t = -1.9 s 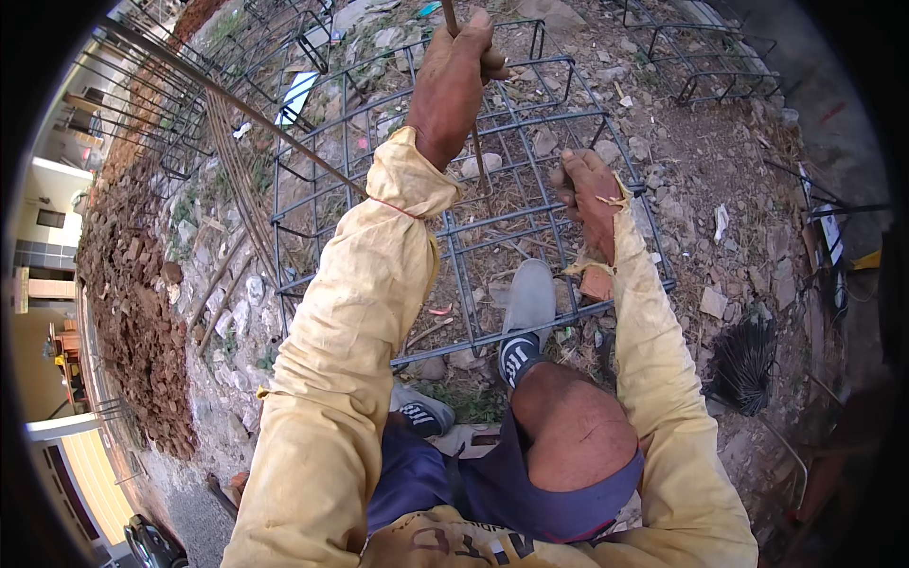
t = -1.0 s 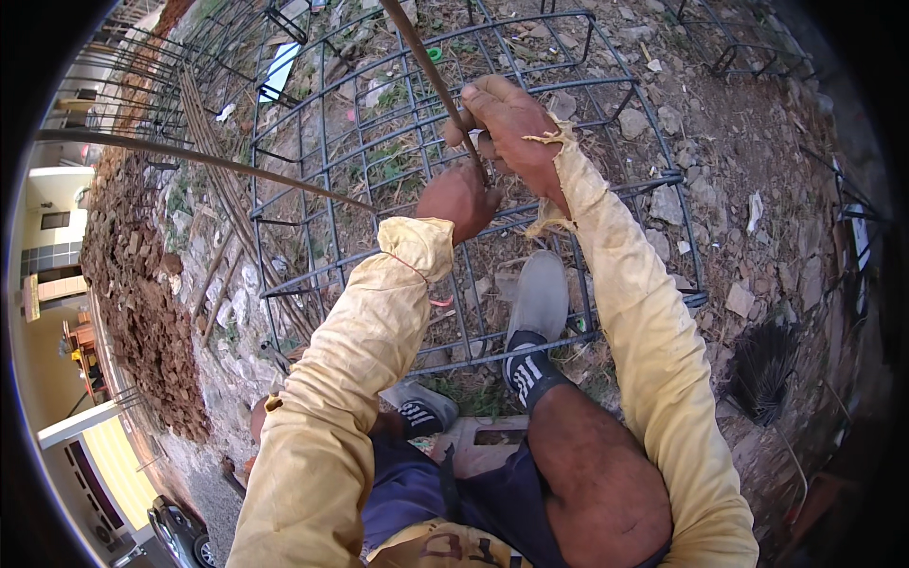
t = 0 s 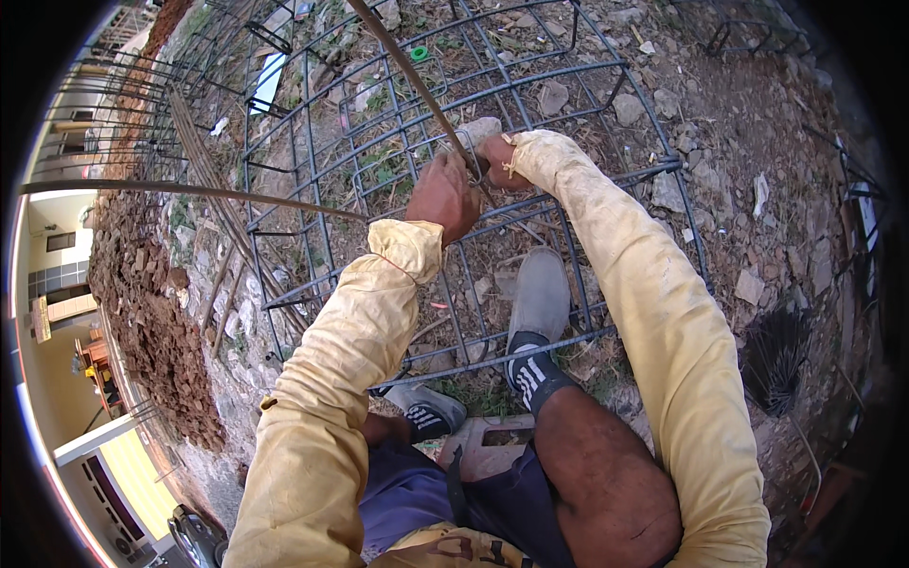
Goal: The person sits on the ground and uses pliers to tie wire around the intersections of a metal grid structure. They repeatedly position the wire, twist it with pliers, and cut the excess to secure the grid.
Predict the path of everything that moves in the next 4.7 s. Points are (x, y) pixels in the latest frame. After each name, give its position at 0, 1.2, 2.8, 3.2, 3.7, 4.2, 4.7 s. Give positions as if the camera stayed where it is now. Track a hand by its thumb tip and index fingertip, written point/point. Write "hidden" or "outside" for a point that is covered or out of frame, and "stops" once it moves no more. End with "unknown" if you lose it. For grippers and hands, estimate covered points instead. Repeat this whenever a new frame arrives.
long rusty bent rebar rod: (422, 92) (403, 89) (399, 88) (414, 90) (420, 77) (427, 74) (415, 76)
left hand: (467, 186)/(462, 159) (481, 194)/(466, 169) (472, 187)/(466, 177) (476, 188)/(465, 176) (477, 188)/(470, 171) (480, 187)/(465, 173) (477, 190)/(459, 182)
right hand: (500, 176)/(495, 169) (483, 175)/(483, 166) (489, 188)/(482, 178) (492, 183)/(496, 174) (473, 157)/(478, 158) (473, 156)/(468, 155) (469, 169)/(459, 164)

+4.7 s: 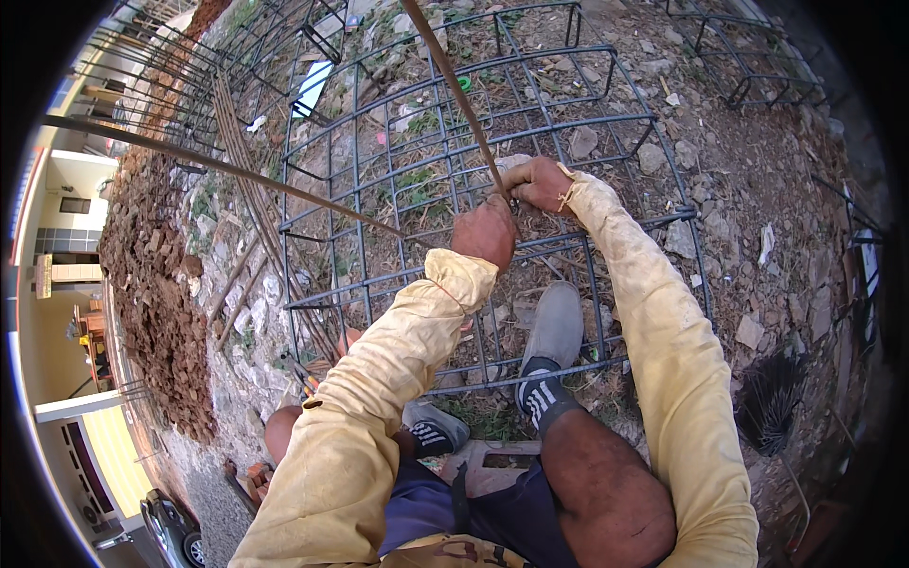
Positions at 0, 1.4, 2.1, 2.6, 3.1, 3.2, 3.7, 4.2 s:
long rusty bent rebar rod: (466, 106) (475, 113) (483, 119) (485, 116) (488, 115) (489, 115) (494, 116) (506, 114)
thin piece of tie wire: (508, 196) (491, 203) (498, 219) (507, 212) (507, 211) (508, 210) (514, 215) (519, 210)
left hand: (510, 221)/(495, 212) (482, 208)/(484, 198) (496, 228)/(498, 224) (511, 222)/(516, 225) (503, 223)/(501, 214) (504, 220)/(502, 200) (509, 221)/(513, 201) (512, 219)/(514, 205)
right hand: (507, 200)/(497, 195) (493, 186)/(498, 174) (484, 193)/(501, 184) (495, 191)/(507, 184) (516, 228)/(512, 183) (518, 226)/(514, 184) (521, 229)/(526, 197) (530, 219)/(533, 212)

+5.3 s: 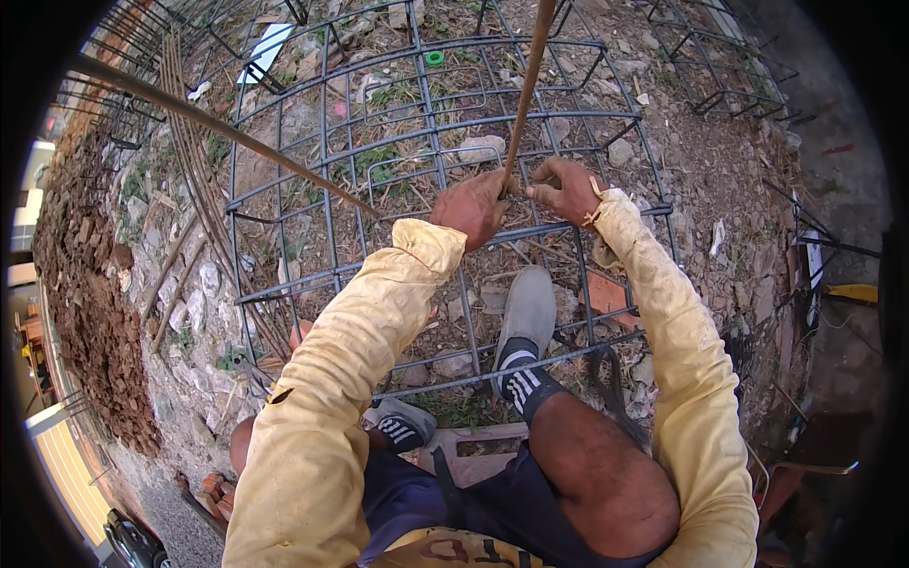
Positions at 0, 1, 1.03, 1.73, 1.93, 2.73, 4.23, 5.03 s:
long rusty bent rebar rod: (527, 92) (516, 96) (518, 96) (510, 95) (505, 98) (522, 140) (624, 82) (592, 12)
orange-handled pliers: hidden hidden hidden hidden hidden hidden (260, 397) (631, 331)
thin piece of tie wire: (520, 190) (519, 184) (517, 184) (517, 183) (511, 188) (538, 204) stops
left hand: (506, 206)/(509, 187) (502, 206)/(508, 183) (504, 206)/(510, 182) (501, 206)/(512, 177) (499, 205)/(511, 174) (512, 199)/(521, 172) (514, 188)/(522, 162) (509, 197)/(515, 165)
right hand: (532, 192)/(541, 186) (540, 206)/(534, 180) (536, 207)/(529, 183) (534, 198)/(524, 187) (533, 203)/(523, 191) (560, 190)/(563, 176) (290, 408)/(299, 383) (623, 344)/(612, 313)

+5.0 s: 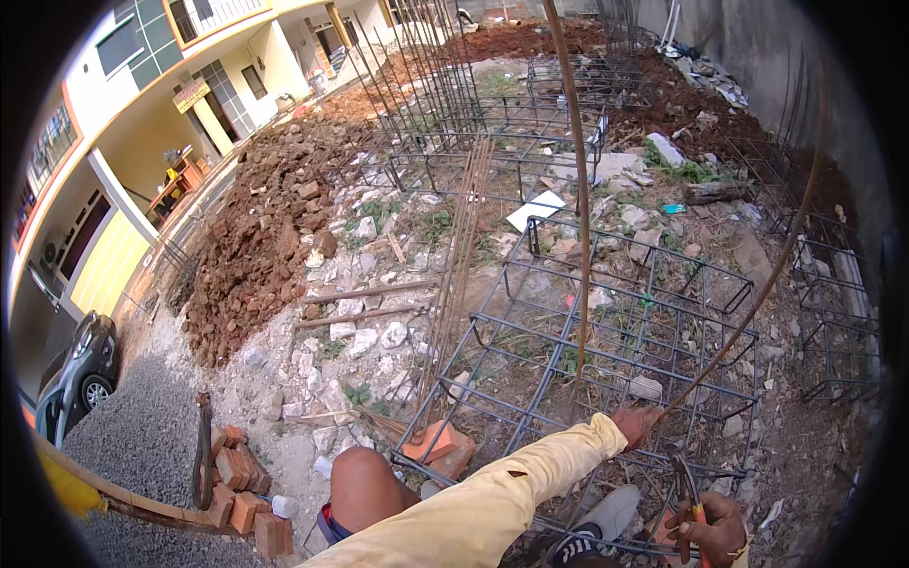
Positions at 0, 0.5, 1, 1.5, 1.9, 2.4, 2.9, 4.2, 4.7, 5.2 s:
long rusty bent rebar rod: (753, 312) (685, 327) (672, 326) (674, 336) (675, 337) (676, 338) (683, 342) (686, 355) (691, 361) (694, 361)
orange-handled pliers: (692, 508) (705, 467) (690, 449) (677, 451) (672, 463) stops
right hand: (680, 524)/(681, 508) (703, 501)/(705, 476) (690, 480)/(687, 457) (679, 476)/(675, 459) (677, 477)/(681, 463) (676, 480)/(671, 487) (680, 481)/(674, 489) (681, 483)/(687, 483) (682, 496)/(697, 481) (698, 475)/(676, 510)

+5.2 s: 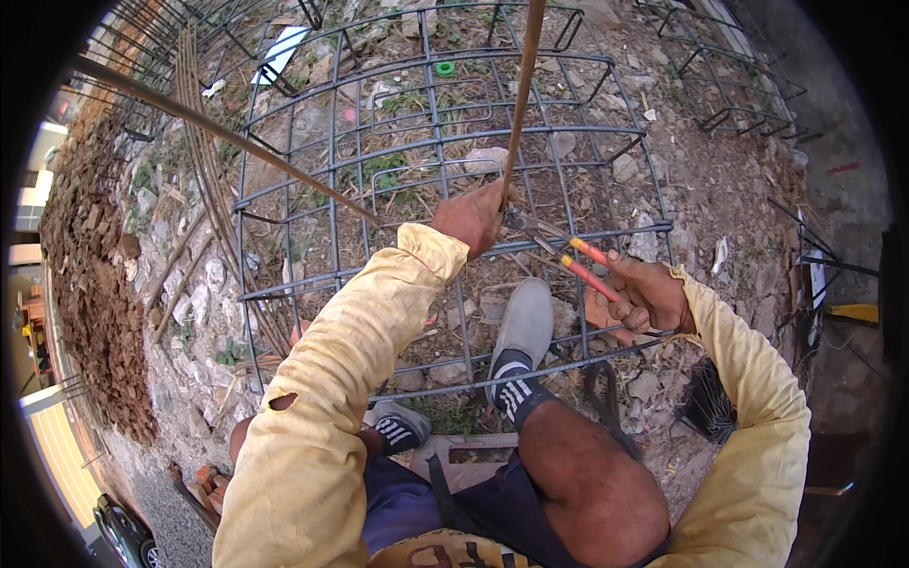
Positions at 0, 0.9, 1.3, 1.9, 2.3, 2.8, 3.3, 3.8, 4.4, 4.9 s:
long rusty bent rebar rod: (521, 102) (505, 101) (498, 99) (479, 88) (467, 84) (488, 105) stops
orange-handled pliers: (570, 251) (566, 245) (555, 267) (558, 255) (535, 273) (545, 260) (526, 303) (491, 336) (377, 271) (375, 384)
thin piece of tie wire: (508, 212) (502, 215) (506, 213) (507, 213) (512, 211) (515, 215) (502, 258) (483, 319) (436, 357) hidden
left hand: (496, 215)/(506, 196) (490, 214)/(503, 196) (494, 215)/(506, 196) (488, 217)/(501, 195) (487, 219)/(499, 194) (509, 261)/(495, 256) (553, 265)/(563, 271) (517, 332)/(544, 320) (383, 258)/(382, 209) (400, 348)/(405, 343)
right hand: (610, 252)/(603, 304) (593, 282)/(614, 254) (593, 263)/(579, 313) (577, 268)/(575, 280) (570, 305)/(553, 317) (589, 284)/(567, 311) (541, 337)/(524, 338) (513, 330)/(505, 321) (518, 374)/(482, 377) (707, 365)/(699, 357)

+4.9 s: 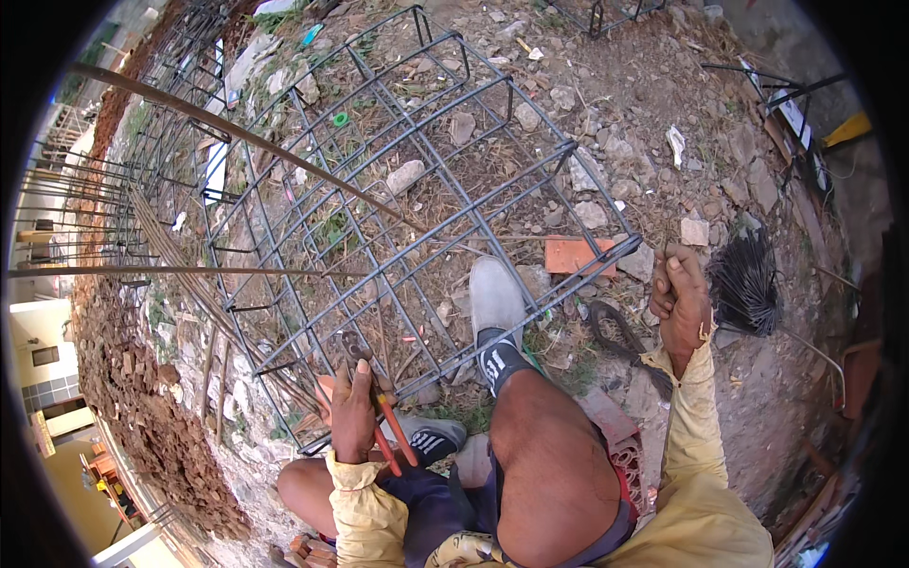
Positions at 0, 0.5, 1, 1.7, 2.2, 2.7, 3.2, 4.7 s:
long rusty bent rebar rod: (291, 156) (291, 156) (291, 156) (351, 196) (348, 206) (347, 226) (327, 210) (361, 173)
orange-handled pliers: (374, 402) (410, 330) (400, 339) (428, 361) stops
left hand: (366, 363)/(376, 358) (380, 304)/(391, 307) (372, 324)/(369, 322) (470, 302)/(464, 295) (481, 239)/(476, 227) (481, 245)/(470, 236) (484, 251)/(470, 235) unknown
right hand: (675, 262)/(662, 257) (615, 353)/(611, 357) (593, 335)/(599, 337) (582, 249)/(587, 245) (581, 247)/(588, 245) (580, 277)/(584, 276) (580, 272)/(586, 269) (572, 285)/(570, 279)

